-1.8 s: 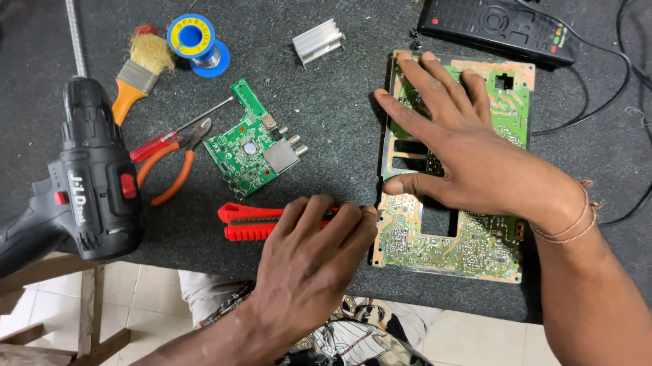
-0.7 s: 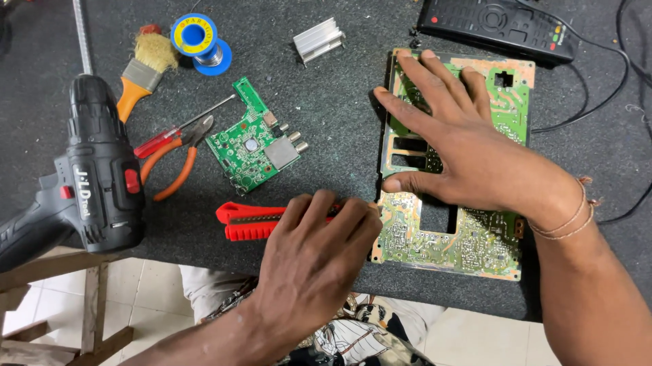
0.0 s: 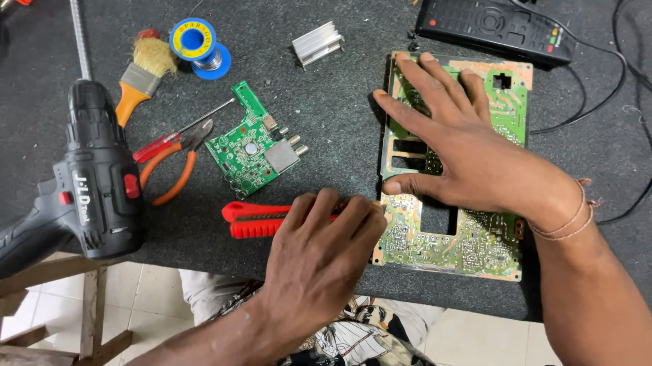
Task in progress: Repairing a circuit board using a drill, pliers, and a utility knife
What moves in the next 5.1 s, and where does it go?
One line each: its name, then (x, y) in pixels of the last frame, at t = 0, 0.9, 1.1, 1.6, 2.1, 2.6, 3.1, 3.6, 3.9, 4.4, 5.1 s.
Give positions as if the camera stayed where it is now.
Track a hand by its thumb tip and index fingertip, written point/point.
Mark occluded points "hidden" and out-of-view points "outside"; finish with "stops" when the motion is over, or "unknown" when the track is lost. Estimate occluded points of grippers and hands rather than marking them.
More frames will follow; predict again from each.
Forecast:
red utility knife: (295, 218) (297, 215) (295, 213) (296, 220) (298, 214) (263, 212) (263, 208) (264, 208) (269, 208) (267, 210) (302, 214)
left hand: (367, 234)/(373, 220) (366, 231)/(374, 219) (367, 234)/(373, 219) (366, 237)/(374, 220) (363, 229)/(372, 209) (317, 211)/(340, 193) (318, 210)/(342, 191) (322, 205)/(342, 193) (328, 202)/(344, 193) (322, 207)/(343, 199) (351, 242)/(384, 210)
right hand: (388, 188)/(375, 97) (387, 188)/(376, 96) (388, 188)/(377, 96) (388, 188)/(375, 97) (389, 185)/(374, 91) (389, 185)/(375, 93) (388, 186)/(371, 92) (386, 186)/(375, 92) (388, 191)/(376, 95) (380, 176)/(372, 106) (402, 193)/(393, 88)

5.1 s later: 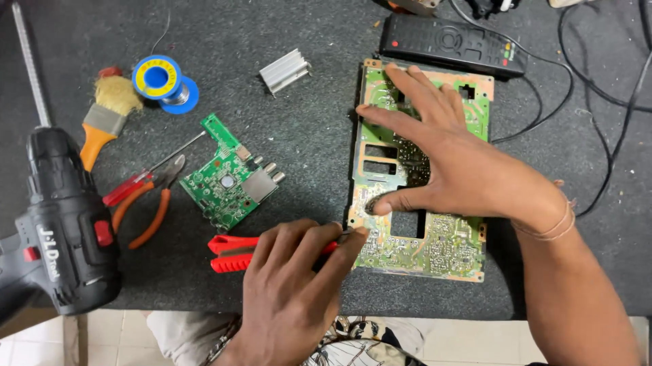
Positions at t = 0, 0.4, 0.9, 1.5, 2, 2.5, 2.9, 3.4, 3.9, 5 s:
red utility knife: (281, 247) (291, 245) (298, 241) (300, 245) (297, 242) (296, 238) (296, 245) (297, 258) (309, 277) (298, 249)
left hand: (333, 268)/(362, 234) (364, 249)/(371, 235) (368, 254)/(377, 229) (370, 255)/(377, 229) (368, 245)/(373, 234) (369, 247)/(373, 234) (369, 250)/(373, 237) (373, 245)/(370, 241) (385, 244)/(380, 237) (367, 246)/(372, 244)

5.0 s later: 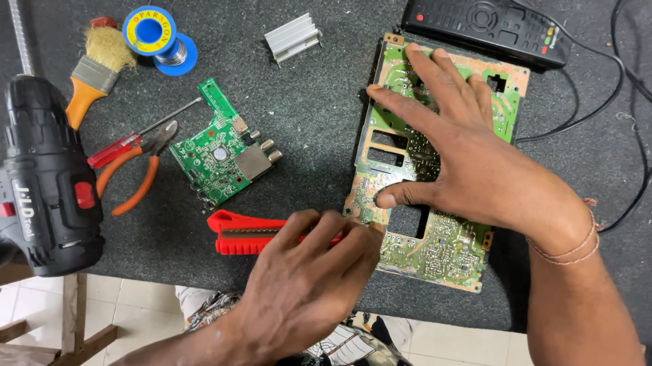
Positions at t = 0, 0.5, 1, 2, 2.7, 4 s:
red utility knife: (285, 234) (284, 231) (284, 239) (285, 226) (286, 213) (286, 216)

